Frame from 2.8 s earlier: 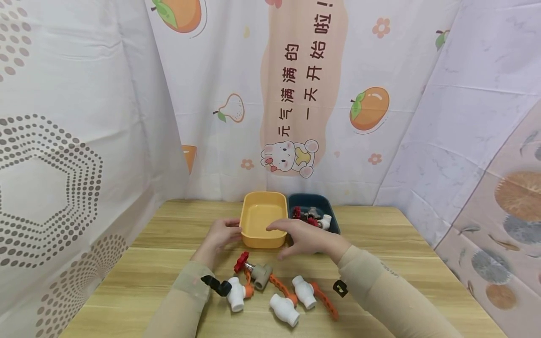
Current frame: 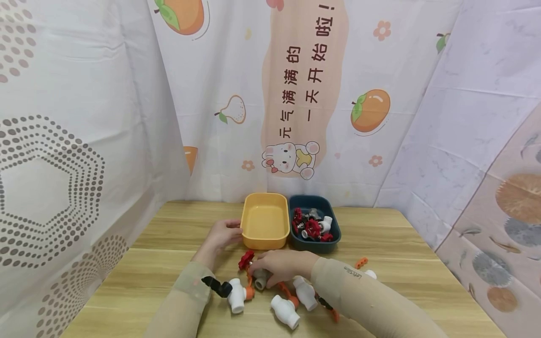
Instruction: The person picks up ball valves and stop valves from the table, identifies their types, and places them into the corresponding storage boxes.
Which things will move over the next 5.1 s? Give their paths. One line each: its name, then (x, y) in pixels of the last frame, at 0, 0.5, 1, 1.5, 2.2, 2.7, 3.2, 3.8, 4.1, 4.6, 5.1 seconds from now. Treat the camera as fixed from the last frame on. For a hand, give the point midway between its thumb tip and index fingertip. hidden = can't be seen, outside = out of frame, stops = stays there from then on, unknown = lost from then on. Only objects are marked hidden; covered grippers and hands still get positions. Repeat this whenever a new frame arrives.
gray stop valve with red handwheel: (259, 274) (263, 268) (271, 249) (294, 215) (317, 198) (319, 202) (320, 207) (317, 212) stops
right hand: (256, 286) (260, 278) (267, 261) (289, 225) (311, 204) (314, 207) (316, 212) (317, 213) (318, 214) (320, 213) (322, 211)

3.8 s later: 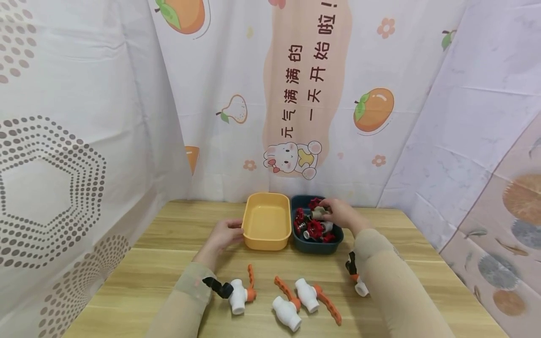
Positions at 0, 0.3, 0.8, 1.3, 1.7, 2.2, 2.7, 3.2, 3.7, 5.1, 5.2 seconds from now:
right hand: (320, 213) (320, 214) (323, 213) (324, 212) (326, 212) (330, 216) (337, 226) (346, 236) (352, 248) (362, 280) (362, 281)

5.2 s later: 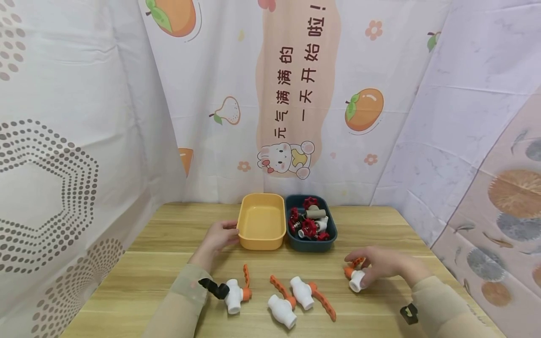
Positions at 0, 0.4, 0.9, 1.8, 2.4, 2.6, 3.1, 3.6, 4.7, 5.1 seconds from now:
white ball valve with orange lever: (358, 277) (356, 276) (355, 275) (354, 274) (354, 269) (353, 266) (352, 257) (353, 248) (347, 238) (337, 230)
right hand: (355, 277) (350, 280) (351, 282) (352, 284) (350, 276) (349, 272) (347, 264) (349, 254) (342, 243) (332, 235)

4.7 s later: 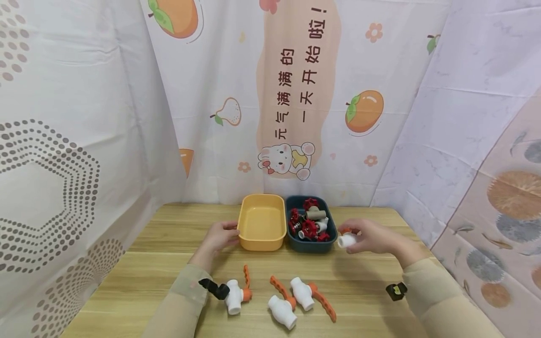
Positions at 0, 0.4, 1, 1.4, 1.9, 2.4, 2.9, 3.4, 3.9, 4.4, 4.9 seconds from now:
white ball valve with orange lever: (347, 238) (338, 231) (316, 220) (307, 215) (293, 212) (282, 218) (280, 221) (276, 224) (262, 226) stops
right hand: (342, 244) (333, 236) (311, 224) (301, 217) (287, 213) (276, 219) (274, 223) (272, 222) (272, 220) (273, 220) (279, 217)

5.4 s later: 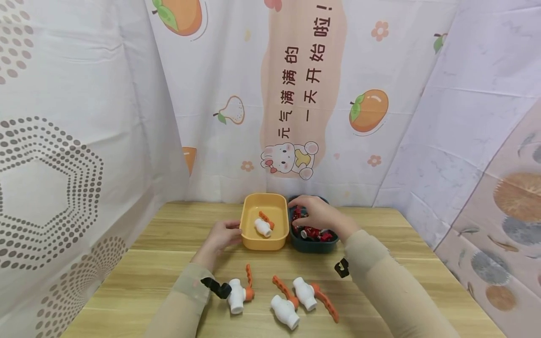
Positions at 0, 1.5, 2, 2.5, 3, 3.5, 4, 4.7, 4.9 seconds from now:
right hand: (289, 217) (304, 251) (307, 263) (306, 274) (303, 285) (303, 291) (301, 298) stops

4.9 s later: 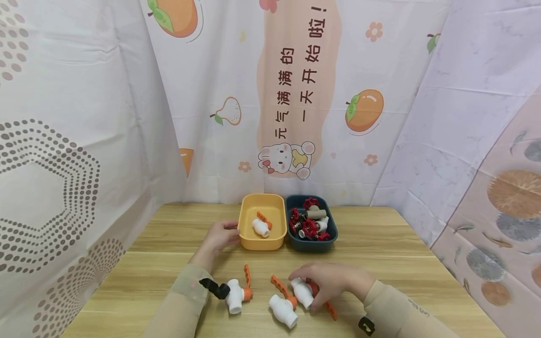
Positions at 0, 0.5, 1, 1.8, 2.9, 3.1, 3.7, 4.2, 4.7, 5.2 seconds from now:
white ball valve with orange lever: (305, 292) (305, 292) (307, 282) (315, 258) (320, 247) (318, 244) (310, 235) (303, 223) (296, 215) (288, 207)
right hand: (298, 298) (299, 297) (299, 286) (308, 262) (312, 251) (310, 248) (304, 237) (296, 225) (290, 215) (282, 207)

